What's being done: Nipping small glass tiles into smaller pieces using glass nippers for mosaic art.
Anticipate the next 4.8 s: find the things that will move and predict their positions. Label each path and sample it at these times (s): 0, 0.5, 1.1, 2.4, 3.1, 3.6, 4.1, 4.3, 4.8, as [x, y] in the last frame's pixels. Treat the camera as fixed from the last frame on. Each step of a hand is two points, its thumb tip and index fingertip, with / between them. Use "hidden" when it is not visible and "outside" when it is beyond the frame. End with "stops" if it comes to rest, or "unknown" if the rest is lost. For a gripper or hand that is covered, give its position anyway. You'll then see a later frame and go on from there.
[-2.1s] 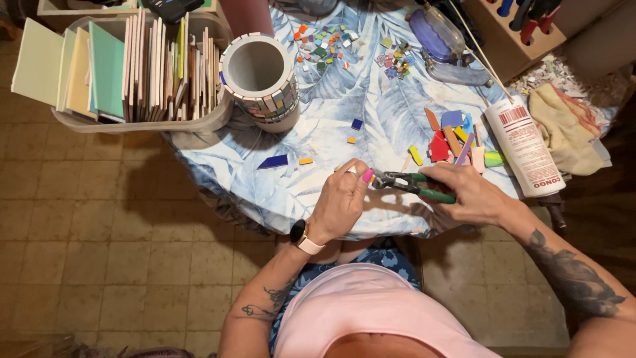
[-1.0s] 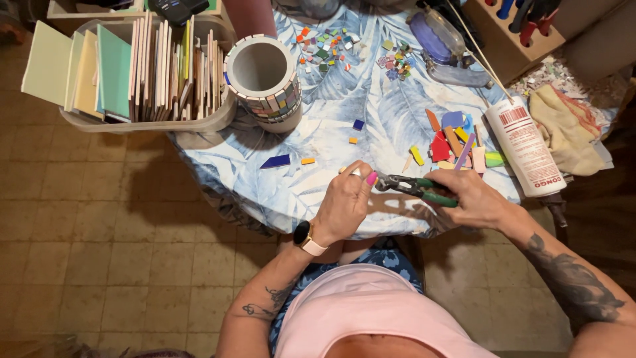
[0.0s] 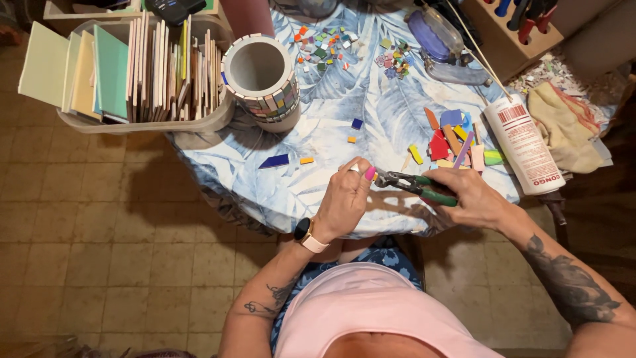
green-handled glass nippers: [409, 184] [410, 184] [409, 185] [433, 155] [456, 151] [460, 153] [534, 171] [552, 196] [599, 226]
small orange tile piece: hidden hidden hidden [370, 171] [359, 146] [352, 130] stops
left hand: [372, 169]/[369, 186] [373, 169]/[372, 185] [370, 172]/[370, 189] [356, 159]/[375, 178] [354, 138]/[347, 140] [367, 143]/[357, 139] [379, 232]/[340, 180] [412, 265]/[394, 198] [412, 200]/[412, 189]
right hand: [432, 204]/[420, 180] [435, 206]/[421, 179] [435, 207]/[421, 182] [398, 187]/[395, 170] [417, 181]/[414, 164] [424, 185]/[420, 166] [477, 191]/[481, 170] [495, 213]/[496, 187] [527, 229]/[536, 207]

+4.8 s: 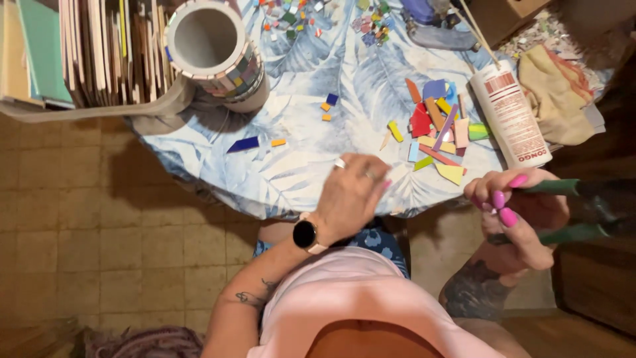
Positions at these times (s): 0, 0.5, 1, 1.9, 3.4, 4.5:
green-handled glass nippers: [581, 211] [569, 177] [488, 126] [372, 138] [370, 135] [386, 125]
yellow tile piece: [396, 131] [384, 134] [370, 138] [323, 139] [325, 135] [342, 152]
left hand: [387, 181]/[388, 169] [389, 130]/[390, 128] [371, 137]/[377, 121] [307, 138]/[315, 132] [309, 133]/[325, 114] [334, 143]/[352, 130]
right hand: [504, 214]/[515, 189] [492, 193]/[499, 170] [449, 159]/[467, 128] [403, 154]/[385, 130] [402, 158]/[386, 142] [361, 161]/[375, 136]

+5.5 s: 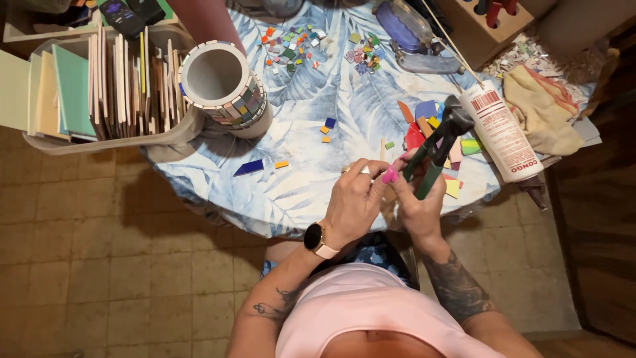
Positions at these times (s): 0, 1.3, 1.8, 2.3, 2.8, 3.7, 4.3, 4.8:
green-handled glass nippers: [437, 144] [415, 172] [415, 175] [415, 174] [417, 176] [418, 179] stops
left hand: [389, 174]/[392, 169] [368, 164]/[371, 186] [369, 170]/[364, 187] [367, 169]/[364, 185] [369, 170]/[364, 187] [372, 174]/[364, 190] [373, 178]/[361, 196] [371, 177]/[362, 195]
right hand: [392, 172]/[404, 159] [439, 189]/[427, 163] [438, 191]/[426, 166] [436, 190]/[431, 175] [437, 190]/[434, 173] [437, 194]/[427, 174] [440, 193]/[432, 179] [444, 195]/[443, 178]

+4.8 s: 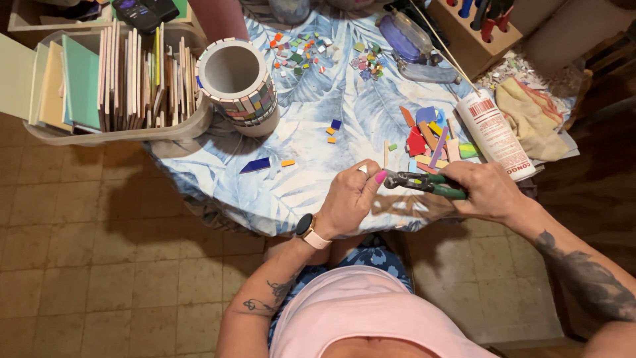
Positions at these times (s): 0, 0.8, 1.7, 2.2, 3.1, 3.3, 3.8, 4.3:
green-handled glass nippers: [421, 182] [440, 155] [497, 150] [480, 155] [437, 139] [437, 138] [435, 141] [425, 164]
small green tile piece: [393, 146] [393, 146] [393, 146] [391, 153] [387, 166] [386, 170] [381, 175] hidden
left hand: [381, 173]/[370, 191] [351, 156]/[343, 170] [346, 166]/[339, 160] [384, 148]/[386, 141] [384, 168]/[378, 162] [381, 174]/[372, 165] [381, 183]/[369, 169] [372, 177]/[370, 196]
right hand: [443, 195]/[441, 179] [433, 182]/[430, 163] [459, 165]/[443, 154] [447, 171]/[433, 159] [401, 173]/[404, 160] [391, 173]/[400, 156] [386, 174]/[394, 158] [410, 183]/[414, 160]

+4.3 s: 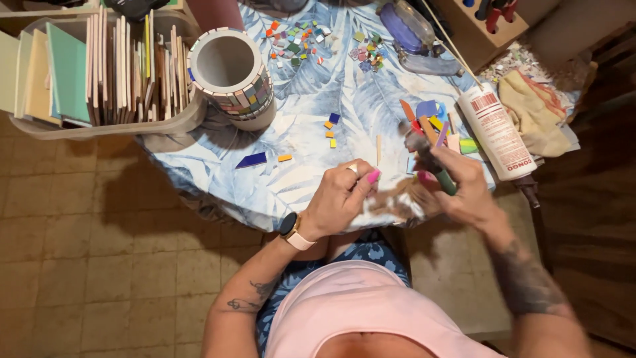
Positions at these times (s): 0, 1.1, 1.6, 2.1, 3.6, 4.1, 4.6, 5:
green-handled glass nippers: [429, 159] [411, 180] [414, 180] [434, 155] [413, 163] [407, 175] stops
left hand: [376, 173]/[373, 192] [371, 170]/[362, 192] [373, 170]/[367, 190] [377, 167]/[373, 190] [372, 168]/[369, 193] [364, 162]/[363, 185] stops
right hand: [414, 179]/[418, 155] [438, 196]/[425, 173] [436, 192]/[432, 179] [421, 191]/[420, 161] [416, 185]/[418, 156] [428, 194]/[421, 168] stops

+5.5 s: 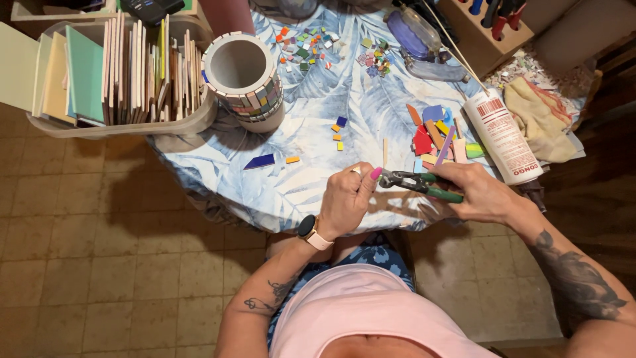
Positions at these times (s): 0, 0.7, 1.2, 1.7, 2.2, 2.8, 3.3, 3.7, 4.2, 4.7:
green-handled glass nippers: [414, 182] [414, 182] [414, 182] [419, 155] [407, 170] [416, 166] [420, 163] [411, 133] [474, 136] [431, 156]
small green tile piece: [378, 175] [381, 175] [380, 175] hidden hidden [375, 184] [380, 182] [383, 177] [387, 170] [390, 164]
left hand: [375, 170]/[369, 192] [377, 168]/[369, 190] [376, 168]/[367, 190] [371, 165]/[365, 191] [378, 175]/[370, 200] [370, 171]/[367, 200] [377, 179]/[375, 203] [358, 166]/[356, 169] [399, 200]/[386, 184] [388, 156]/[383, 173]
right hand: [436, 201]/[427, 179] [439, 200]/[426, 176] [435, 199]/[426, 178] [415, 188]/[412, 170] [372, 192]/[376, 175] [375, 192]/[386, 169] [384, 185]/[391, 165] [380, 159]/[379, 145] [427, 164]/[429, 146] [387, 181]/[404, 160]

